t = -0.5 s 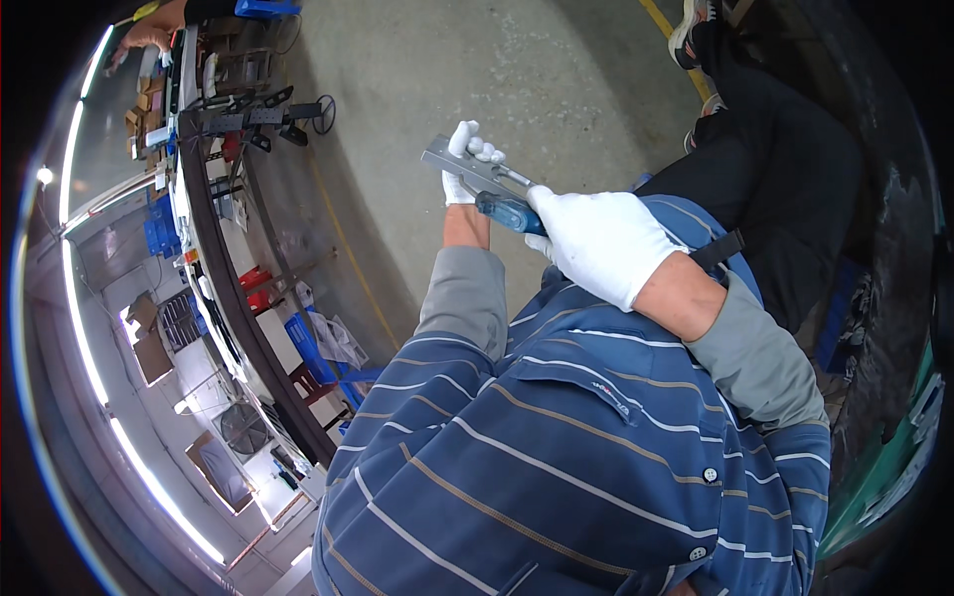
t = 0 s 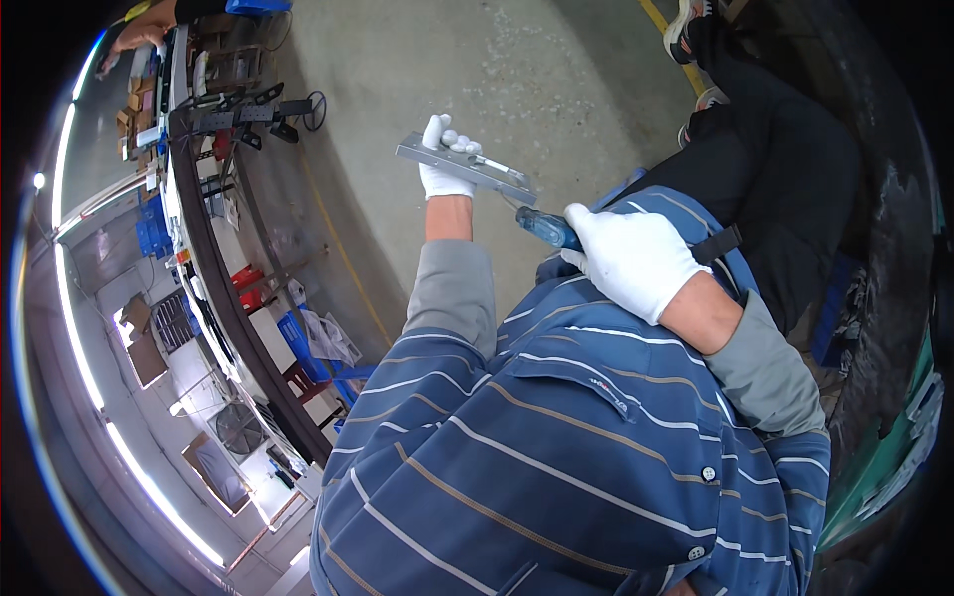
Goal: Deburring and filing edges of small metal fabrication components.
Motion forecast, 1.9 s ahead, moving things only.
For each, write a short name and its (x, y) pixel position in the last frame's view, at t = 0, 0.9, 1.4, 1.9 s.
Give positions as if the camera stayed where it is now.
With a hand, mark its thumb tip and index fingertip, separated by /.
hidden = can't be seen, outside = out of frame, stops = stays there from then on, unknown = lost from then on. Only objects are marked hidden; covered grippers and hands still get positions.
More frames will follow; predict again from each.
metal plate with oval cutout: (465, 168) (443, 158) (450, 175) (482, 180)
blue-handled deburring tool: (552, 229) (581, 234) (593, 215) (634, 169)
left hand: (437, 118)/(445, 119) (403, 116)/(409, 100) (422, 136)/(443, 103) (469, 148)/(505, 117)
right hand: (580, 248)/(590, 228) (601, 256)/(615, 238) (607, 243)/(620, 221) (630, 212)/(640, 205)

